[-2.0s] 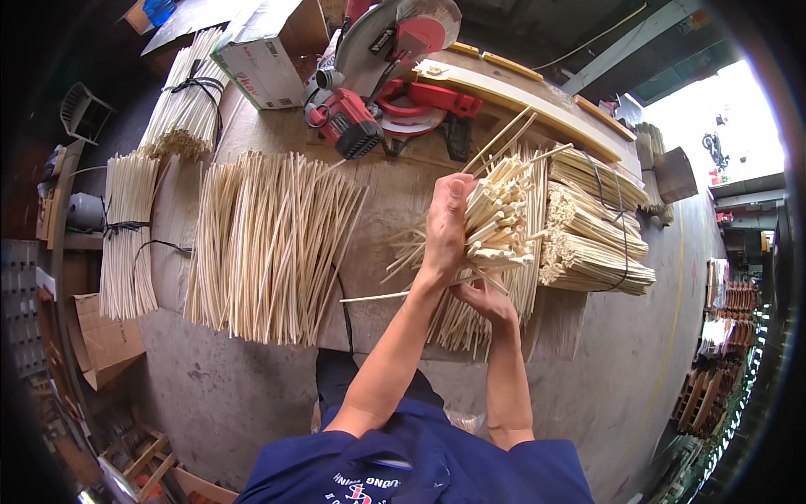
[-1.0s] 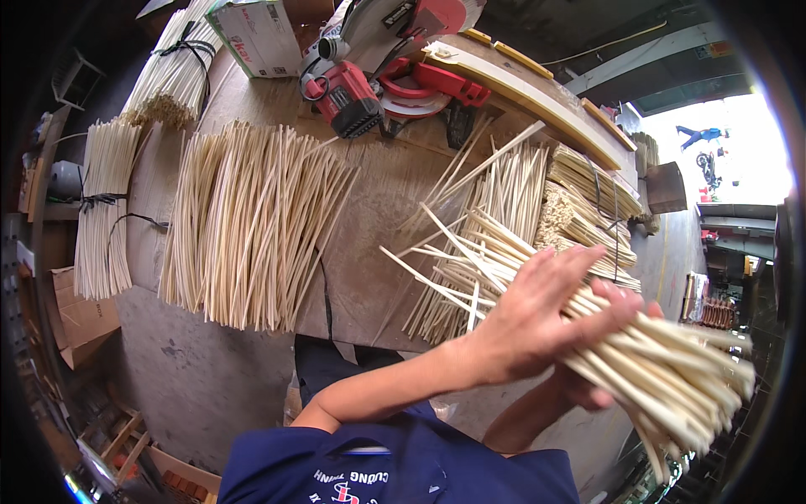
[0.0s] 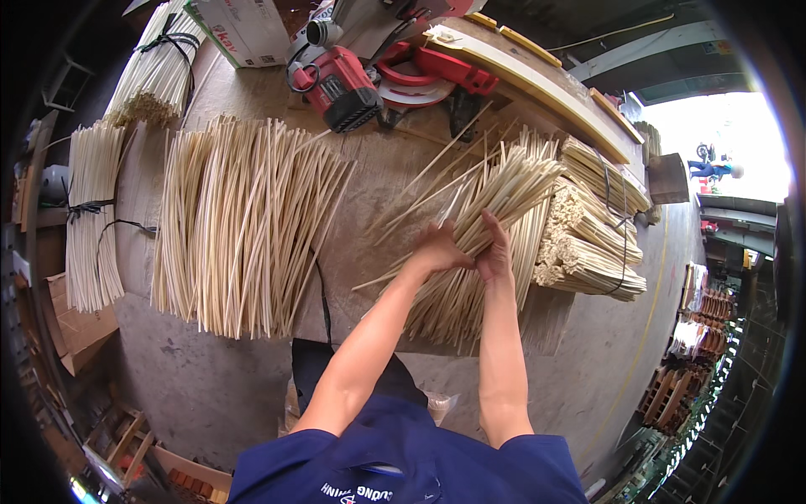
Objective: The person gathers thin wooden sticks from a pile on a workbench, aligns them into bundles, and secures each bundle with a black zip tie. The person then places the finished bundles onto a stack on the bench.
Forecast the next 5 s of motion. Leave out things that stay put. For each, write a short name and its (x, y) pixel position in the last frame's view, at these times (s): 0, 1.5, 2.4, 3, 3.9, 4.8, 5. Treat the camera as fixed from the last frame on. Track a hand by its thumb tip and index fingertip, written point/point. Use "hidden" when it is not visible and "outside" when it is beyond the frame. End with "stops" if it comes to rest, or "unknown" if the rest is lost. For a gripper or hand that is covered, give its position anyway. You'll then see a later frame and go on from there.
bundle of thin wooden sticks: (485, 214) (470, 418) (461, 339) (403, 347) (217, 227) hidden hidden
left hand: (473, 269)/(447, 222) (486, 445)/(521, 400) (461, 355)/(477, 295) (404, 347)/(259, 273) (212, 245)/(182, 202) (418, 185)/(411, 176) (416, 191)/(406, 187)
right hand: (487, 210)/(482, 202) (471, 462)/(529, 369) (408, 351)/(469, 299) (424, 401)/(519, 199) (236, 237)/(253, 222) (482, 332)/(483, 323) (490, 332)/(490, 326)

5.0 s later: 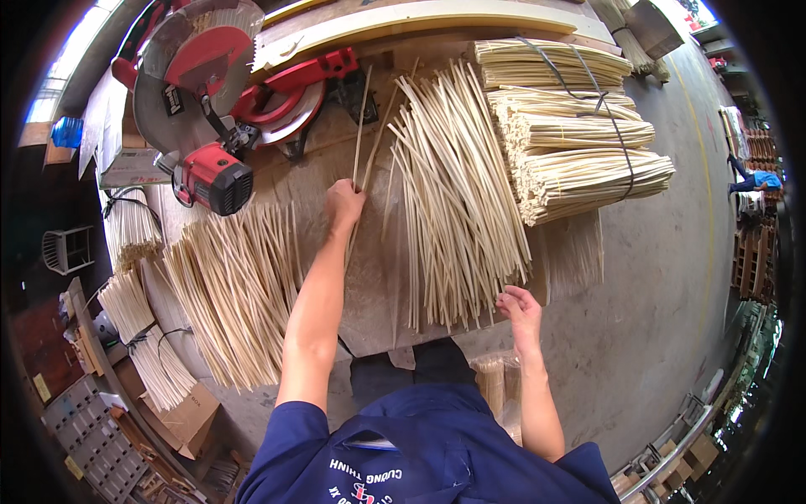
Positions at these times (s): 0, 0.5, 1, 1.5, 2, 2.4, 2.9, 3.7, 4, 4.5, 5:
few loose wooden sticks: (359, 179) (373, 220) (387, 239) (297, 244) (227, 271) (146, 298) (179, 249) hidden hidden hidden hidden
single thin wooden stick: hidden hidden hidden (412, 214) (279, 279) (269, 318) (308, 296) hidden hidden hidden hidden
left hand: (367, 189)/(358, 189) (378, 222)/(380, 217) (385, 236)/(390, 231) (350, 268)/(349, 259) (263, 331)/(261, 302) (157, 296)/(157, 287) (205, 285)/(220, 274) (409, 212)/(397, 213) (454, 197)/(418, 202) (467, 210)/(447, 210) (467, 203)/(442, 199)
right hand: (504, 294)/(505, 286) (469, 287)/(468, 274) (438, 301)/(426, 302) (460, 310)/(445, 314) (341, 350)/(339, 359) (298, 355)/(299, 354) (318, 339)/(313, 328) (467, 249)/(481, 224) (455, 234)/(470, 211) (457, 239)/(464, 217) (454, 221)/(454, 212)

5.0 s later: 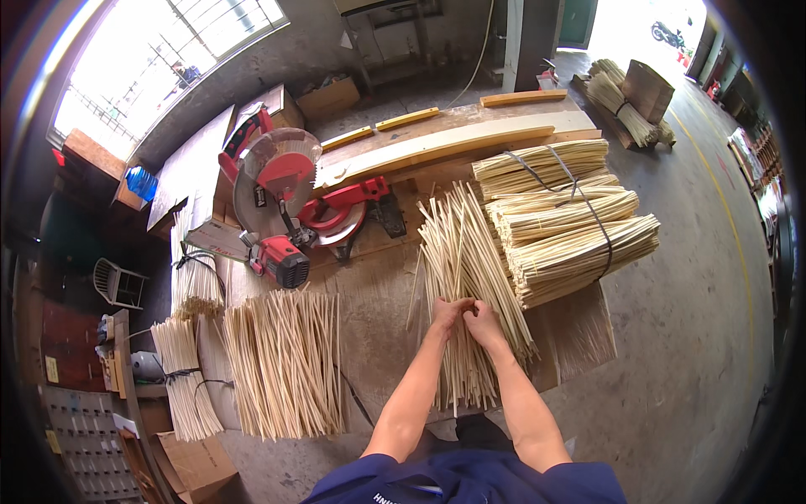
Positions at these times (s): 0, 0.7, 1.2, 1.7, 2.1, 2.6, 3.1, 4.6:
bundle of thin wooden sticks: (451, 296) (453, 296) (449, 296) (433, 306) (427, 308) (390, 318) (389, 315) (396, 351)
left hand: (475, 295)/(457, 295) (464, 293)/(464, 297) (464, 295)/(466, 296) (449, 303)/(446, 302) (444, 308)/(442, 312) (397, 350)/(396, 337) (397, 361)/(394, 354) (417, 361)/(403, 332)
right hand: (464, 311)/(467, 305) (465, 311)/(471, 297) (465, 303)/(459, 299) (467, 301)/(471, 291) (440, 311)/(443, 296) (458, 302)/(463, 291) (544, 251)/(504, 211) (369, 396)/(388, 300)

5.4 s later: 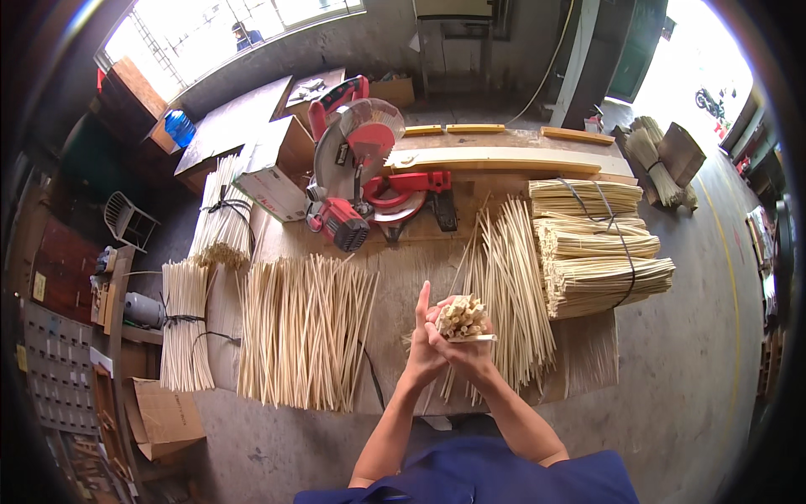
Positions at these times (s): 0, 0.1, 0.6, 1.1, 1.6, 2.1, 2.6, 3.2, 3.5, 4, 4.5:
bundle of thin wooden sticks: (456, 325) (461, 338) (460, 332) (468, 296) (336, 310) (284, 325) (282, 331) hidden hidden hidden hidden
left hand: (471, 342)/(422, 283) (469, 353)/(429, 285) (463, 349)/(441, 306) (458, 352)/(426, 302) (355, 389)/(344, 371) (289, 374)/(277, 361) (289, 362)/(259, 342) (330, 335)/(324, 326) (490, 313)/(465, 297) (507, 299)/(470, 296) (478, 293)/(450, 283)
right hand: (425, 333)/(437, 310) (425, 341)/(437, 321) (419, 345)/(438, 305) (426, 301)/(437, 262) (296, 303)/(303, 272) (261, 295)/(274, 292) (298, 330)/(307, 310) (494, 348)/(521, 322) (507, 350)/(531, 326) (517, 338)/(538, 316) (521, 330)/(539, 309)

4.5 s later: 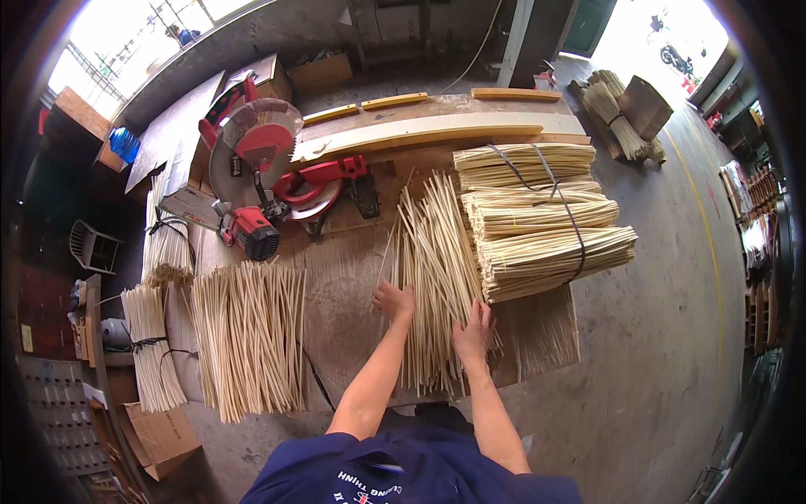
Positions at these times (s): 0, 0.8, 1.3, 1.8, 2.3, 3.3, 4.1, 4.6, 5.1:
bundle of thin wooden sticks: hidden hidden (430, 286) (429, 287) (410, 293) (407, 286) (381, 280) (336, 312) (323, 324)
left hand: (410, 284)/(380, 276) (397, 276)/(392, 275) (442, 272)/(430, 284) (443, 285)/(433, 278) (421, 289)/(416, 278) (419, 288)/(412, 275) (383, 326)/(374, 301) (353, 344)/(330, 326) (347, 334)/(317, 319)
right hand: (460, 321)/(478, 296) (448, 320)/(458, 301) (449, 306)/(457, 296) (436, 308)/(436, 301) (432, 299)/(436, 295) (418, 306)/(416, 299) (465, 235)/(408, 193) (322, 362)/(320, 251) (291, 375)/(309, 263)

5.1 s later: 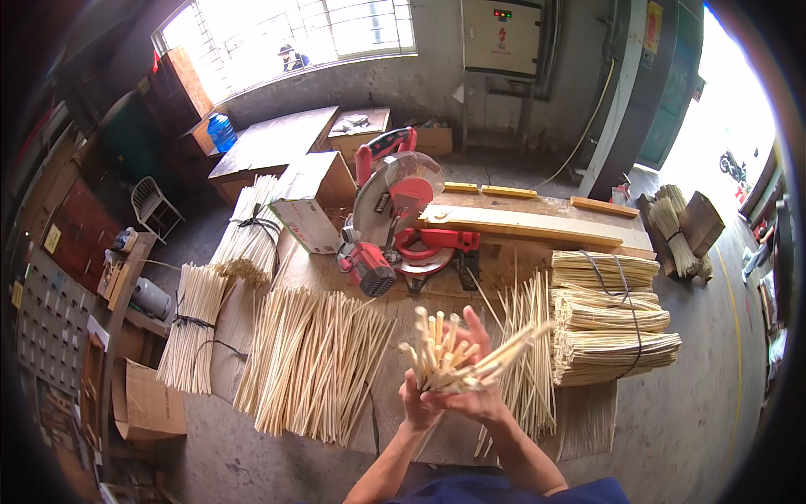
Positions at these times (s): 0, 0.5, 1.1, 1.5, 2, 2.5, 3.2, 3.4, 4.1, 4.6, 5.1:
bundle of thin wooden sticks: (451, 365) (442, 371) (425, 379) (434, 380) (434, 370) (453, 356) (313, 351) (304, 362) hidden hidden hidden
left hand: (455, 381)/(430, 362) (461, 383)/(438, 360) (446, 388)/(425, 369) (455, 397)/(434, 372) (451, 395)/(438, 372) (422, 435)/(399, 393) (313, 403)/(298, 383) (317, 396)/(288, 370) (326, 395)/(298, 363) (458, 363)/(454, 366) (510, 350)/(499, 345)
right hand: (423, 401)/(471, 309) (411, 396)/(431, 345) (404, 387)/(410, 364) (409, 395)/(417, 360) (411, 388)/(416, 371) (414, 377)/(421, 340) (305, 328)/(334, 314) (305, 337)/(337, 321) (358, 375)/(371, 356) (550, 401)/(561, 393) (545, 389)/(549, 389)

